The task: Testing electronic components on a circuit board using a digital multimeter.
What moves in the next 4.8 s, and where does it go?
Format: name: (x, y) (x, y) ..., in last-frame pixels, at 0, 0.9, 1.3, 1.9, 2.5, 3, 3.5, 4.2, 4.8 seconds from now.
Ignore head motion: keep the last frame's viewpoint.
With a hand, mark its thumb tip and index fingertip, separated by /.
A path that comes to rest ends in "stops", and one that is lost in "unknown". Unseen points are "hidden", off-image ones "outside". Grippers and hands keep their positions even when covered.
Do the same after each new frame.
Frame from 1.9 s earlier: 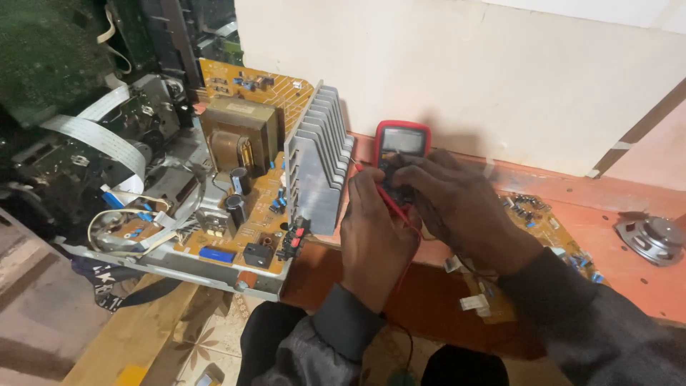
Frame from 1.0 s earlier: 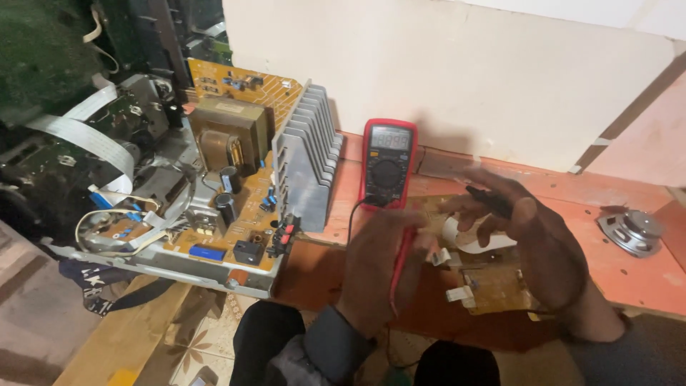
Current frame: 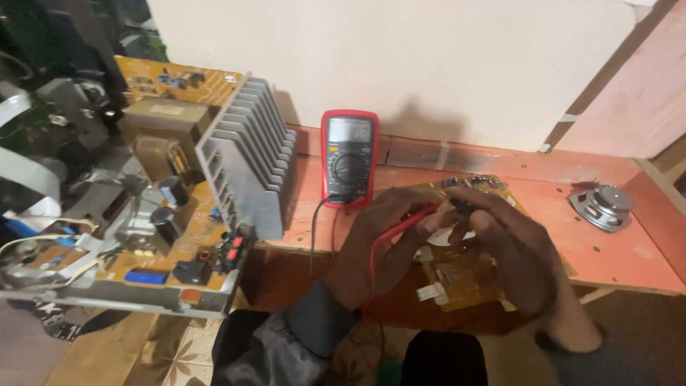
green and tan circuit board: (472, 247) (487, 226) (563, 160) (459, 212) (452, 217) stops
red test probe: (409, 222) (411, 195) (389, 213) (393, 192) (424, 188) (424, 180) (425, 186) stops
black test probe: (462, 207) (467, 263) (506, 270) (545, 276) (469, 171) (469, 170) (476, 168) (471, 173) (477, 176)
left hand: (433, 221)/(443, 201) (430, 193)/(435, 176) (414, 207)/(406, 178) (406, 188)/(410, 173) (429, 184)/(451, 151) (430, 185)/(428, 182) (425, 192)/(428, 188) (428, 188)/(437, 184) (429, 191)/(440, 184)
right hand: (476, 214)/(450, 195) (454, 289)/(445, 276) unknown

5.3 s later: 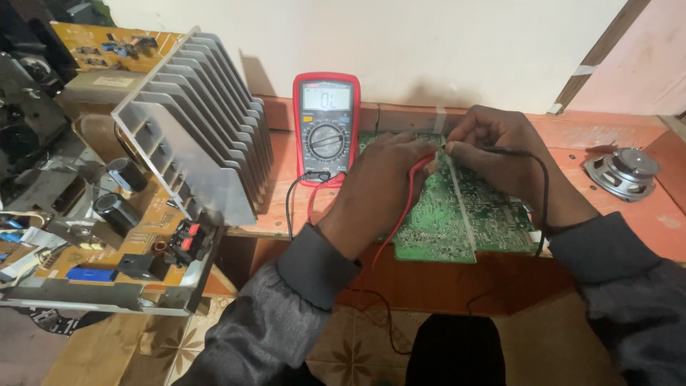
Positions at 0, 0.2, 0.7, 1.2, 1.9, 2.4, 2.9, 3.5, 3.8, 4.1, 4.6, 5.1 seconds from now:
red test probe: (423, 162) (421, 164) (423, 163) (422, 164) (424, 163) (421, 163) (421, 163) (416, 173) (411, 178) (411, 167) (386, 187) (377, 193)
black test probe: (482, 148) (483, 150) (481, 148) (478, 149) (478, 148) (475, 148) (479, 148) (479, 148) (481, 127) (473, 125) (459, 139) (462, 140)
left hand: (424, 166)/(440, 156) (425, 167)/(438, 158) (426, 165)/(439, 154) (424, 165)/(437, 155) (422, 167)/(433, 161) (426, 168)/(438, 151) (422, 167)/(440, 155) (409, 172)/(426, 166) (411, 170)/(411, 176) (413, 158)/(422, 146) (403, 191)/(406, 170) (394, 193)/(397, 173)
right hand: (445, 148)/(449, 140) (446, 147)/(449, 142) (448, 147)/(451, 146) (447, 148)/(450, 147) (446, 147)/(449, 150) (445, 150)/(446, 148) (444, 148)/(448, 139) (444, 149)/(448, 145) (447, 140)/(447, 139) (446, 134)/(446, 131) (441, 152)/(436, 145) (443, 149)/(433, 146)

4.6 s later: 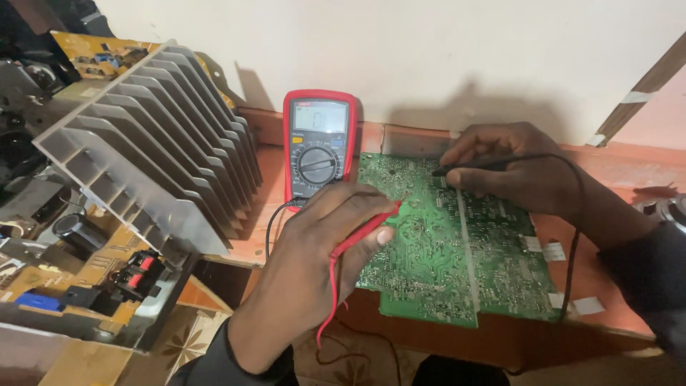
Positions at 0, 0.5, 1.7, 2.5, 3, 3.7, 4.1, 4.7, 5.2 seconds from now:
red test probe: (370, 226) (362, 230) (367, 242) (371, 239) stops
right hand: (451, 181)/(446, 172) (452, 179)/(442, 174) (451, 192)/(430, 178) (452, 193)/(430, 175) (455, 182)/(435, 171) (457, 179)/(435, 172) stops

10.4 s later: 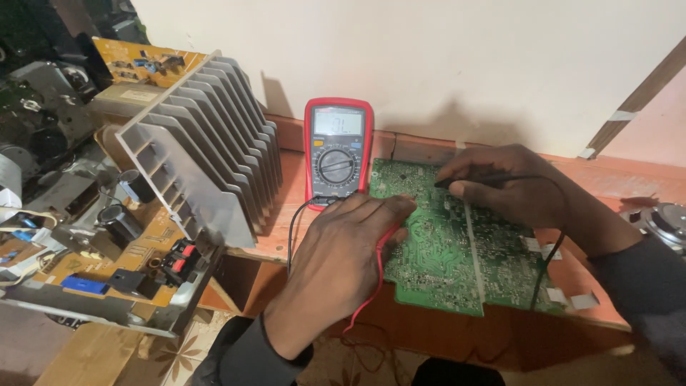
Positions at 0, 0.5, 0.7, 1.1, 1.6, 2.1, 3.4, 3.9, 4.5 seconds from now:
red test probe: (387, 234) (395, 209) (411, 201) (411, 199) (406, 190) stops
left hand: (402, 231)/(411, 206) (407, 215)/(417, 197) (424, 205)/(430, 186) (410, 203)/(424, 180) (386, 207)/(419, 178) (407, 201)/(421, 179) (404, 202)/(422, 179) (400, 202)/(422, 178) (391, 202)/(418, 175)
right hand: (455, 190)/(438, 183) (454, 190)/(436, 184) (455, 191)/(436, 185) (457, 177)/(458, 167) (456, 176)/(447, 168) stops

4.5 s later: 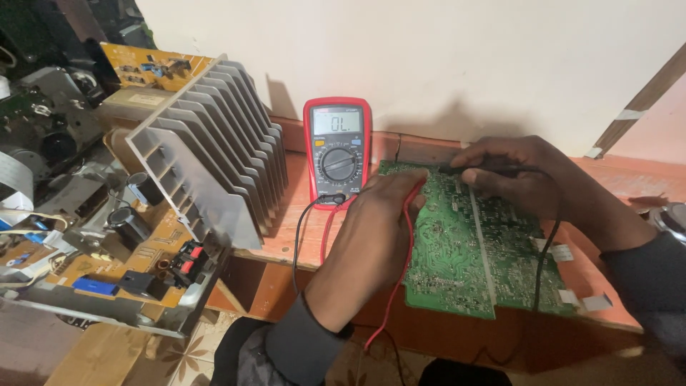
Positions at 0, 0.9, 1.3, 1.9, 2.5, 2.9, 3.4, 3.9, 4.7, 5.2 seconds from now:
left hand: (398, 203)/(425, 176) (394, 209)/(428, 177) (388, 214)/(427, 178) (413, 201)/(427, 181) (416, 202)/(428, 182) (408, 203)/(425, 180) (402, 202)/(425, 178) (405, 201)/(426, 180) (422, 199)/(427, 184) (419, 197)/(425, 180)
right hand: (465, 178)/(451, 172) (462, 176)/(446, 169) (461, 176)/(445, 169) (465, 173)/(450, 170) (465, 174)/(451, 172) (464, 176)/(450, 171) (464, 176)/(448, 169) (461, 179)/(446, 170) (462, 178)/(447, 170) (458, 180)/(438, 165)

